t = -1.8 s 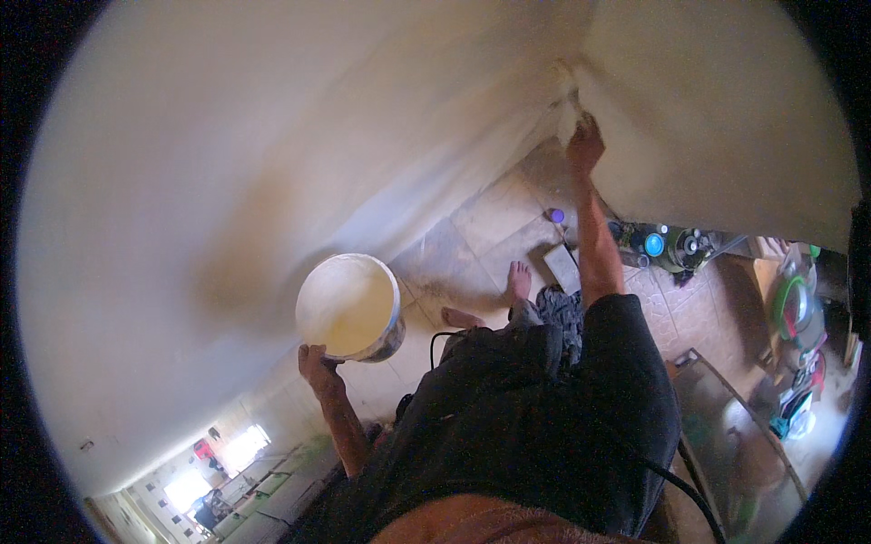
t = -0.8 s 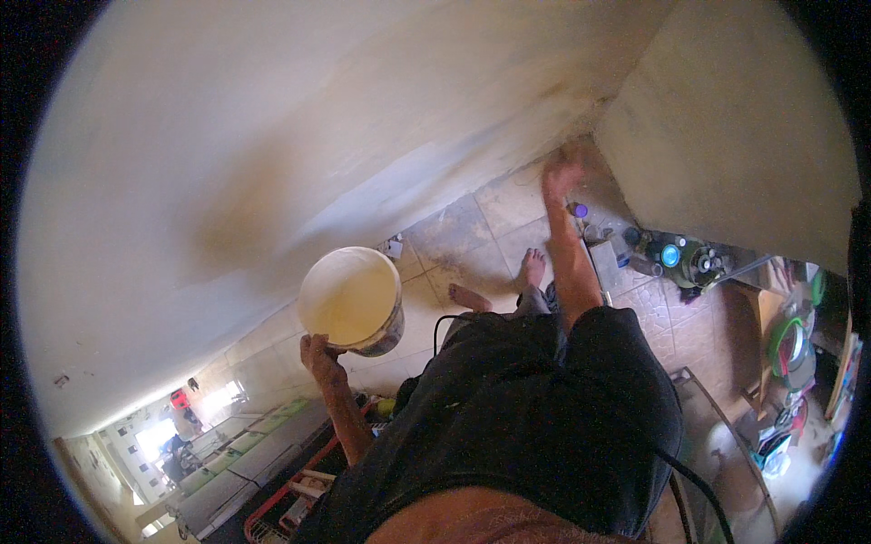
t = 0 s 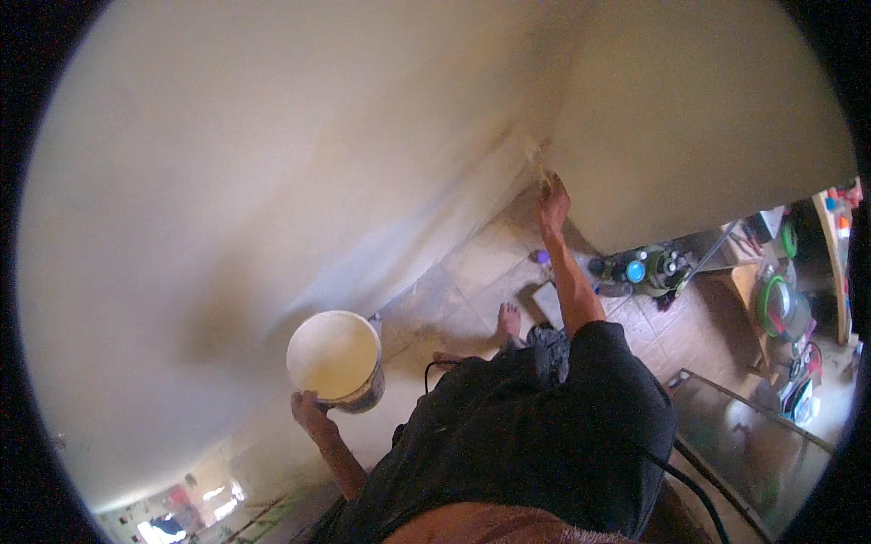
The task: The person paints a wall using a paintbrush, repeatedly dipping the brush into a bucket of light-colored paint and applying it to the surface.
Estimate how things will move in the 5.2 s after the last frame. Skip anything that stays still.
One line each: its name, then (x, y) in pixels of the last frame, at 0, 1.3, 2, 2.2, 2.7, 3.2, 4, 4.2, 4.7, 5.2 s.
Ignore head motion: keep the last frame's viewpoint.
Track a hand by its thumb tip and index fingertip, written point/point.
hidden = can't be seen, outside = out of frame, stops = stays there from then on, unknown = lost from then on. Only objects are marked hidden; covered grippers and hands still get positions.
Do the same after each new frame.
white paint bucket: (336, 360) (369, 324) (391, 314) (390, 307) (392, 312) (389, 314) (392, 314) (399, 307) (403, 303) (396, 308)
yellow-handled paintbrush: (540, 169) (381, 293) (373, 276) (406, 252) (395, 253) (409, 259) (425, 270) (426, 273) (411, 267) (412, 260)
left hand: (311, 391)/(309, 388) (341, 341)/(336, 343) (346, 330)/(340, 330) (340, 329)/(333, 331) (326, 320)/(320, 315) (338, 309)/(330, 305) (347, 305)/(337, 300) (353, 297)/(342, 292) (357, 293)/(346, 291) (351, 298)/(340, 294)
right hand: (544, 183)/(549, 173) (381, 284)/(387, 275) (398, 252)/(395, 259) (447, 234)/(441, 240) (448, 235)/(432, 241) (465, 253)/(451, 248) (470, 279)/(466, 272) (465, 278)/(460, 277) (457, 260)/(450, 261) (452, 257)/(450, 257)

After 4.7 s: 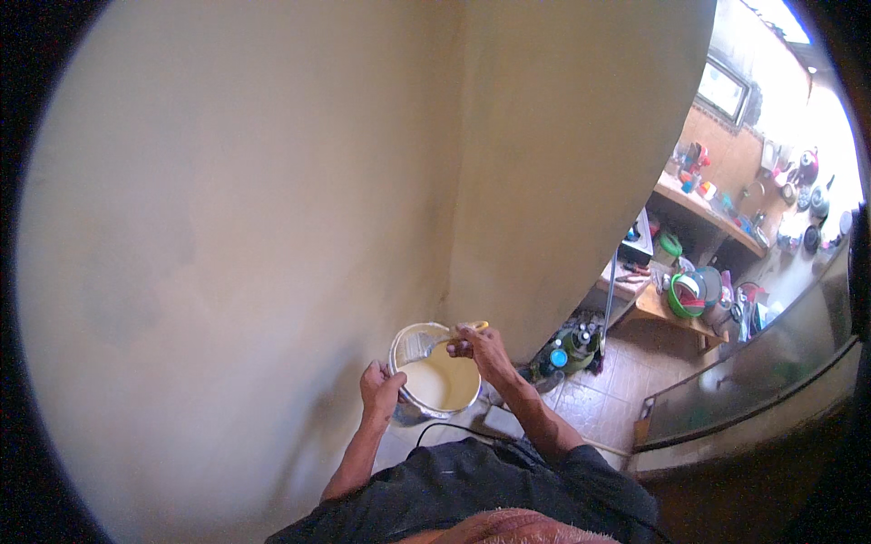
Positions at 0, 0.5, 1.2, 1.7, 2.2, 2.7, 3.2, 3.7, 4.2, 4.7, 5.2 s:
white paint bucket: (434, 371) (433, 372) (405, 390) (373, 431) (368, 444) (372, 442) (366, 450) (371, 444) (365, 456) (361, 460) (379, 446)
yellow-handled paintbrush: (435, 343) (436, 337) (519, 45) (550, 23) (502, 9) (702, 90) (531, 9) (712, 70) (526, 10) (631, 41) (603, 171)
left hand: (401, 375)/(392, 377) (401, 375)/(391, 377) (384, 403)/(375, 407) (357, 444)/(350, 447) (355, 457)/(355, 468) (360, 458)/(359, 467) (358, 459)/(356, 465) (359, 457)/(355, 459) (360, 465)/(354, 464) stops
right hand: (461, 326)/(456, 334) (459, 324)/(456, 330) (529, 51)/(530, 46) (545, 21)/(565, 24) (501, 10)/(512, 4) (704, 87)/(708, 83) (517, 17)/(522, 15) (708, 72)/(712, 71) (509, 19)/(517, 12) (638, 43)/(647, 41) (624, 185)/(626, 179)

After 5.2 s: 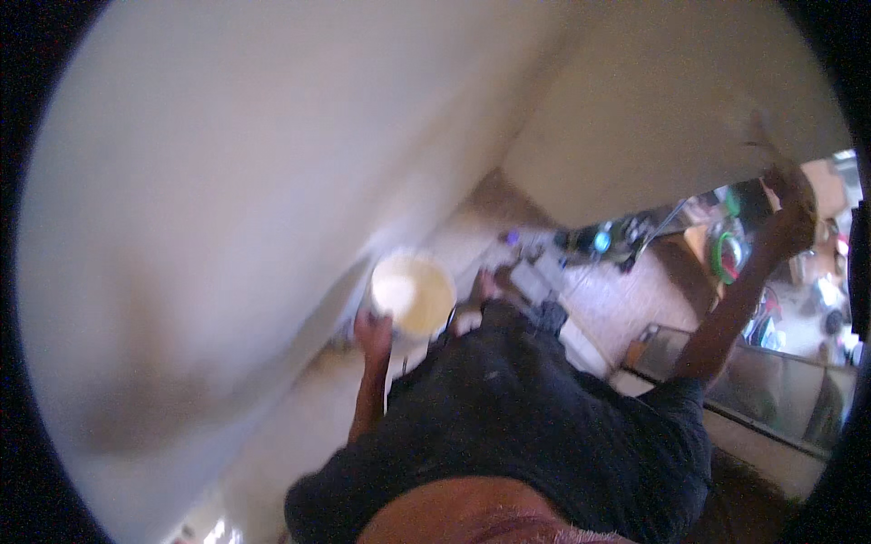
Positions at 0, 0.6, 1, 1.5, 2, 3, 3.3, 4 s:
white paint bucket: (411, 295) (440, 281) (444, 276) (452, 271) (460, 264) (457, 254) stops
yellow-handled paintbrush: (770, 144) (461, 253) (462, 257) (465, 230) (473, 227) (467, 227) (491, 209) (469, 215)
left hand: (387, 317)/(379, 313) (406, 296)/(395, 293) (412, 287)/(402, 284) (412, 282)/(404, 271) (421, 264)/(410, 261) (422, 256)/(410, 253) stops
right hand: (783, 178)/(784, 172) (464, 252)/(472, 244) (468, 258)/(473, 247) (473, 229)/(467, 231) (485, 240)/(485, 224) (497, 219)/(492, 213) (500, 223)/(500, 203) (501, 209)/(492, 209)

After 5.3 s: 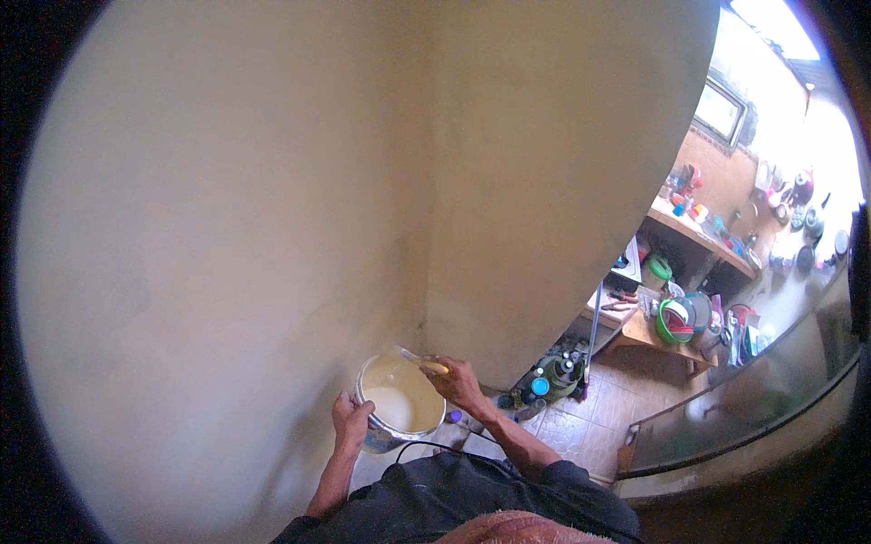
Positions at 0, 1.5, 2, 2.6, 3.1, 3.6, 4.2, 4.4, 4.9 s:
white paint bucket: (401, 398) (365, 450) (346, 477) (331, 490) (334, 488) (335, 496) (369, 469) (379, 452) (409, 428)
yellow-handled paintbrush: (418, 360) (494, 55) (661, 85) (489, 45) (718, 130) (533, 60) (473, 272) (462, 350) (429, 415)
left hand: (370, 403)/(360, 404) (345, 466)/(337, 466) (329, 493)/(320, 489) (321, 504)/(319, 506) (321, 503)/(326, 508) (324, 513)/(320, 512) (353, 482)/(344, 470) (362, 462)/(353, 447) (381, 432)/(370, 427)
right hand: (427, 373)/(427, 362) (497, 55)/(499, 53) (651, 79)/(659, 79) (483, 49)/(491, 42) (719, 121)/(723, 120) (526, 63)/(536, 51) (482, 267)/(481, 263) (476, 347)/(475, 345) (436, 418)/(436, 412)

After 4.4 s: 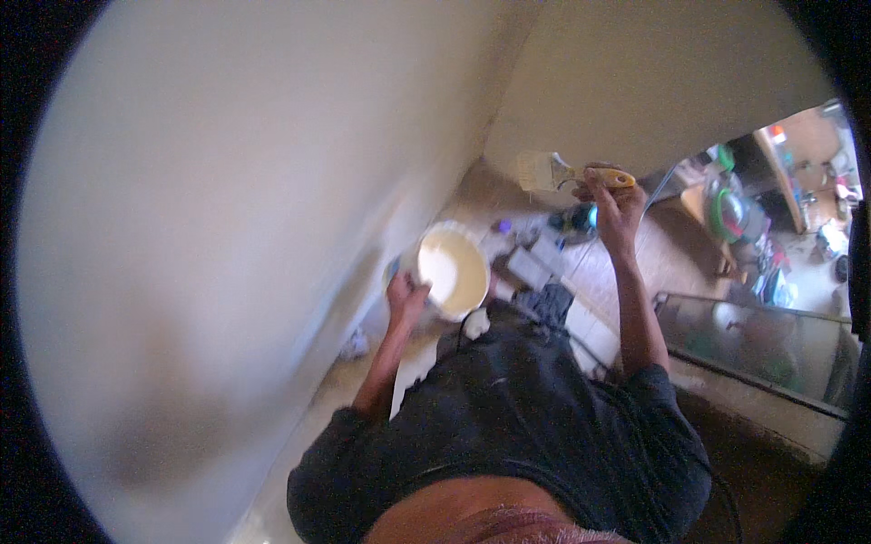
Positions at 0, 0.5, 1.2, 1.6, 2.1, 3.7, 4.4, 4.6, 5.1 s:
white paint bucket: (448, 272) (500, 254) (500, 253) (501, 248) (506, 250) (485, 241) (488, 244) (487, 245) (480, 239)
yellow-handled paintbrush: (576, 174) (515, 237) (516, 220) (514, 220) (526, 220) (543, 208) (526, 208) (516, 200) (499, 218)
left hand: (428, 284)/(418, 266) (469, 256)/(456, 251) (469, 254)/(458, 249) (465, 247)/(450, 241) (471, 246)/(458, 239) (443, 238)/(429, 235) (447, 240)/(434, 236) (449, 242)/(434, 239) (444, 240)/(421, 239)
right hand: (594, 176)/(590, 172) (523, 242)/(522, 235) (523, 226)/(522, 222) (529, 218)/(522, 218) (528, 238)/(531, 224) (549, 215)/(552, 204) (544, 213)/(537, 204) (531, 218)/(530, 200) (531, 216)/(524, 218)

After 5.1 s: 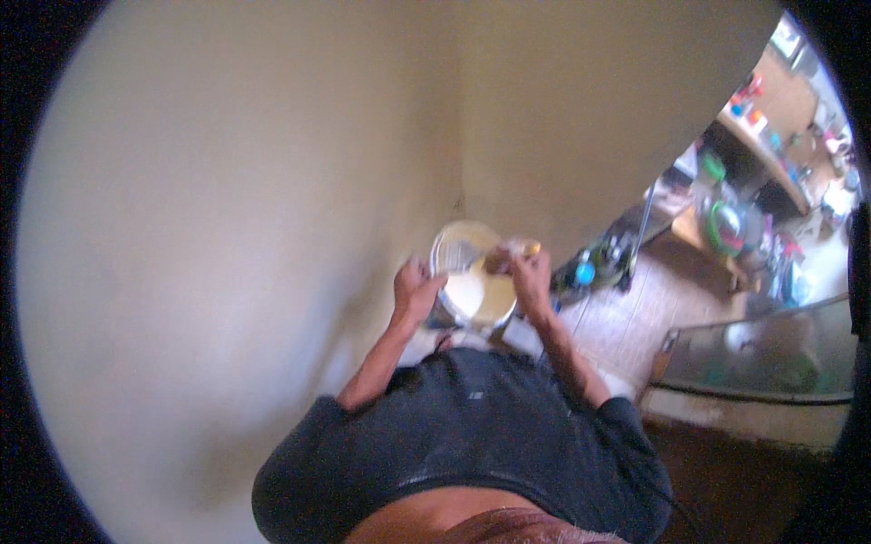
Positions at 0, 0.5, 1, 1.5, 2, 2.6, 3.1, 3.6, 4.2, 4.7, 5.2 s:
yellow-handled paintbrush: (483, 254) (555, 11) outside (760, 41) outside (781, 50) outside outside (706, 14) (593, 216) (489, 265)
left hand: (444, 277)/(426, 278) (439, 289)/(429, 287) (437, 289)/(425, 290) (443, 289)/(429, 290) (434, 289)/(424, 289) (442, 286)/(431, 283) (436, 290)/(424, 289) (446, 291)/(432, 291) (433, 291)/(422, 289) (443, 283)/(432, 278) (445, 279)/(436, 273)
right hand: (507, 249)/(503, 253) (567, 22)/(568, 14) outside (747, 39)/(750, 43) outside (781, 57)/(782, 57) outside outside (698, 12)/(704, 10) (629, 220)/(626, 208) (490, 265)/(501, 261)

